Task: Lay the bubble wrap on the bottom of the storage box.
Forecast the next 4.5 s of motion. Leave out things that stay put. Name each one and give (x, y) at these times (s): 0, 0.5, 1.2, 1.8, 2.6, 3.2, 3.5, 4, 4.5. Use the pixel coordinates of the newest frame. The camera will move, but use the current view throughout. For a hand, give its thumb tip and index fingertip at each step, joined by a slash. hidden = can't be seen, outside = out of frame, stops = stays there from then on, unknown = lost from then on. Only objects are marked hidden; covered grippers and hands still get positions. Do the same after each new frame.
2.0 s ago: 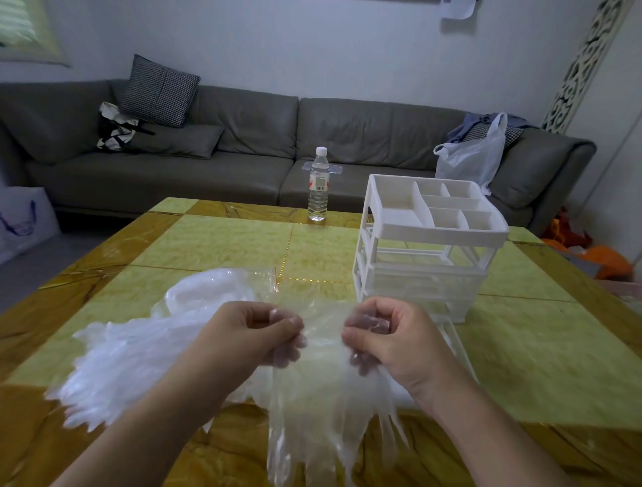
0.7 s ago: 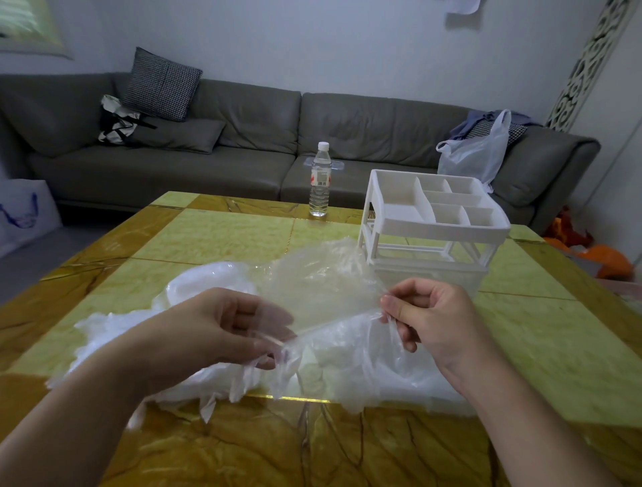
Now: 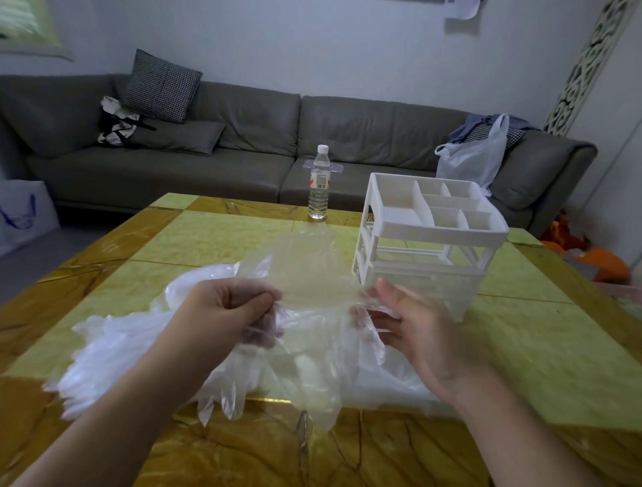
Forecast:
clear disposable plastic gloves: (306, 321) (304, 316) (300, 312) (302, 318) (363, 355) (362, 351) (364, 345) (362, 353) (355, 359)
left hand: (265, 301)/(277, 302) (258, 297)/(269, 294) (254, 294)/(265, 290) (263, 298)/(275, 296) (287, 321)/(284, 352) (303, 335)/(311, 360) (279, 316)/(277, 345) (300, 333)/(297, 346) (316, 317)/(329, 337)
right hand: (371, 288)/(357, 302) (387, 299)/(380, 316) (388, 331)/(373, 319) (372, 333)/(365, 296) (387, 308)/(388, 308) (390, 303)/(389, 305) (393, 302)/(393, 303) (389, 306)/(390, 304) (381, 314)/(376, 322)

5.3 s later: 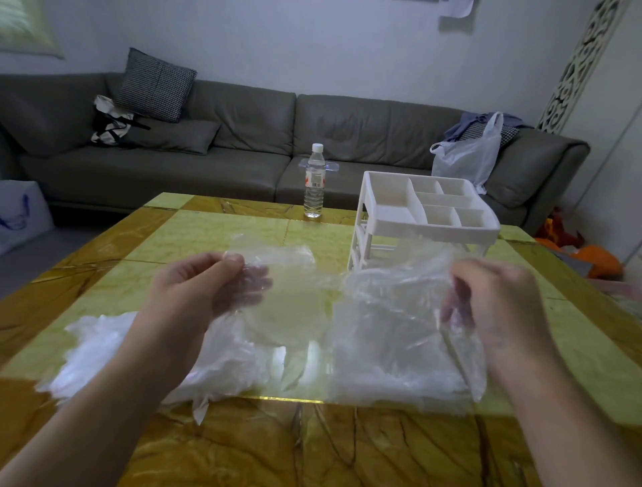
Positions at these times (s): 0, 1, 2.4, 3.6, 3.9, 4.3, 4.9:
clear disposable plastic gloves: (351, 311) (304, 356) (334, 376) (391, 280) (405, 344) (413, 356) (396, 358)
left hand: (236, 263)/(249, 271) (293, 307)/(306, 305) (301, 317)/(301, 319) (402, 415)/(399, 351) (403, 362)/(412, 355) (397, 360)/(381, 332) (388, 363)/(386, 336)
right hand: (455, 276)/(454, 297) (339, 300)/(337, 267) (372, 304)/(370, 307) (425, 267)/(423, 278) (431, 350)/(427, 342) (442, 364)/(432, 362) (399, 370)/(397, 342)

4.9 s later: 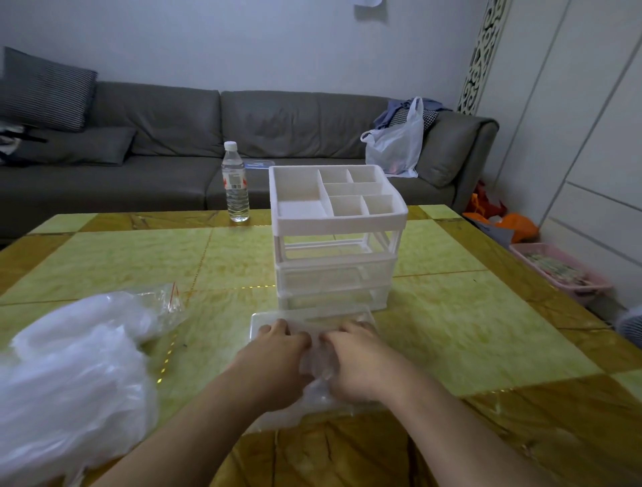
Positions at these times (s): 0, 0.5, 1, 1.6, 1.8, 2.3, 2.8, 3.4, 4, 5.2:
clear disposable plastic gloves: (317, 367) (312, 358) (319, 363) (266, 366) (266, 366) (266, 366) (266, 366) (266, 366) hidden hidden
clear disposable plastic gloves: hidden hidden hidden hidden hidden (79, 403) (78, 392) (79, 388) (164, 423) (123, 372)
left hand: (311, 372)/(310, 342) (302, 382)/(309, 390) (293, 362)/(285, 336) (258, 357)/(290, 323) (158, 369)/(186, 325) (66, 385)/(85, 349) (58, 361)/(72, 346) (75, 325)/(75, 315) (144, 346)/(156, 362) (101, 324)/(109, 324)
right hand: (321, 379)/(322, 346) (311, 380)/(318, 346) (318, 386)/(317, 323) (339, 352)/(328, 336) (333, 326)/(320, 317) (288, 345)/(272, 344) (290, 343)/(273, 346) (227, 353)/(208, 343) (213, 343)/(219, 348) (188, 348)/(218, 354)

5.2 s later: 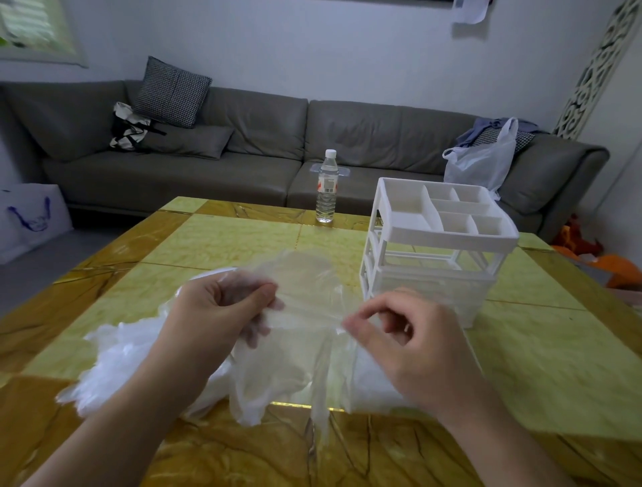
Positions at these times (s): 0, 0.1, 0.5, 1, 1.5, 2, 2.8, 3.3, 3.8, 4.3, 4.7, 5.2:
clear disposable plastic gloves: (291, 331) (289, 340) (305, 346) (323, 349) (343, 343) (341, 357) (339, 310) (351, 354) (338, 378) (343, 375) (341, 378) (333, 376)
left hand: (270, 291)/(273, 292) (275, 295)/(280, 295) (267, 291)/(270, 292) (276, 312)/(290, 306) (245, 290)/(264, 296) (323, 315)/(336, 317) (366, 355)/(372, 311) (324, 304)/(304, 271) (315, 325)/(313, 338) (307, 322)/(299, 270) (322, 343)/(317, 292) (318, 316)/(316, 290)
right hand: (347, 323)/(361, 334) (337, 338)/(348, 343) (381, 320)/(373, 322) (384, 302)/(374, 313) (403, 298)/(390, 312) (349, 314)/(351, 365) (349, 296)/(318, 347) (372, 308)/(338, 313) (353, 326)/(354, 332) (358, 332)/(359, 336) (362, 325)/(357, 329) (357, 328)/(360, 336)

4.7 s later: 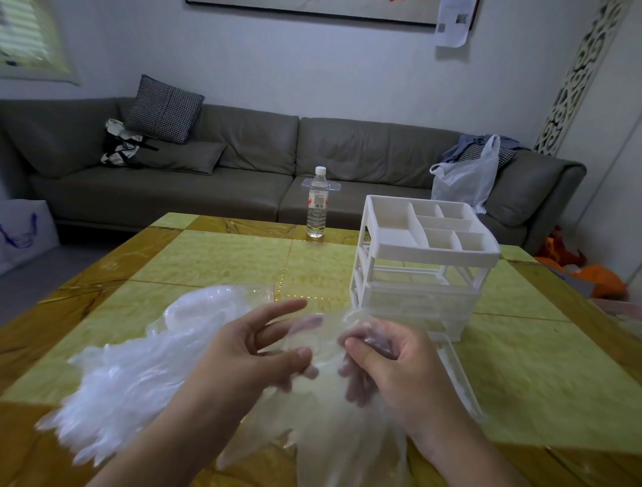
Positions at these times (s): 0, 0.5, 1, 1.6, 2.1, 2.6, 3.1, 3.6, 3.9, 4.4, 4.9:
clear disposable plastic gloves: (329, 397) (320, 395) (323, 397) (328, 411) (332, 400) (333, 391) (333, 400) (337, 404) (340, 405) (371, 374) (424, 359)
left hand: (310, 362)/(305, 310) (305, 335)/(304, 308) (297, 326)/(305, 320) (317, 348)/(315, 364) (292, 337)/(293, 321) (273, 299)/(294, 327) (293, 312)/(300, 369) (302, 339)/(303, 352) (301, 347)/(298, 337) (354, 347)/(351, 345) (401, 378)/(408, 380)
right hand: (350, 342)/(344, 346) (345, 345)/(348, 353) (355, 334)/(345, 349) (354, 348)/(356, 364) (373, 344)/(370, 353) (374, 341)/(374, 356) (371, 344)/(372, 360) (372, 347)/(370, 360) (375, 351)/(373, 359) (417, 329)/(413, 316) (471, 306)/(439, 333)

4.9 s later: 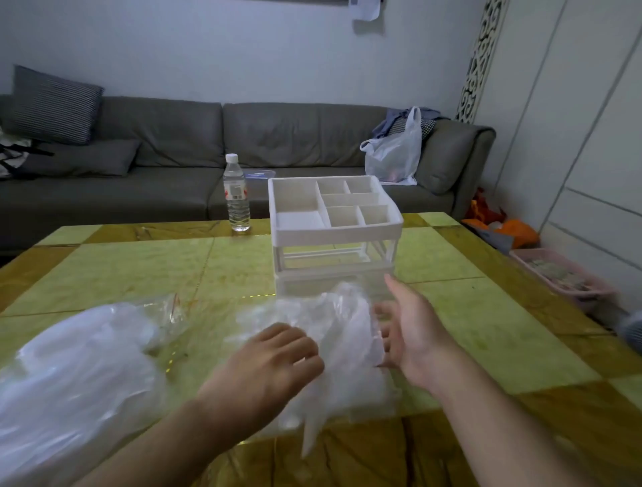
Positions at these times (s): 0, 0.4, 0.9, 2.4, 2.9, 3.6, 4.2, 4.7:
clear disposable plastic gloves: (331, 346) (324, 368) (328, 366) (305, 365) stops
bunch of translucent plastic gloves: hidden hidden hidden hidden hidden (36, 415) (41, 429) (32, 440)
left hand: (307, 372)/(313, 373) (284, 369)/(307, 369) (320, 385)/(310, 352) (271, 372)/(272, 379) (263, 372)/(276, 376) (244, 339)/(271, 332) (81, 359)/(81, 352) (96, 343)/(97, 329)
right hand: (374, 281)/(349, 314) (361, 333)/(363, 345) (354, 340)/(353, 323) (320, 379)/(325, 333) (324, 384)/(325, 336) (333, 342)/(325, 337) (296, 342)/(271, 345) (249, 348)/(236, 341)

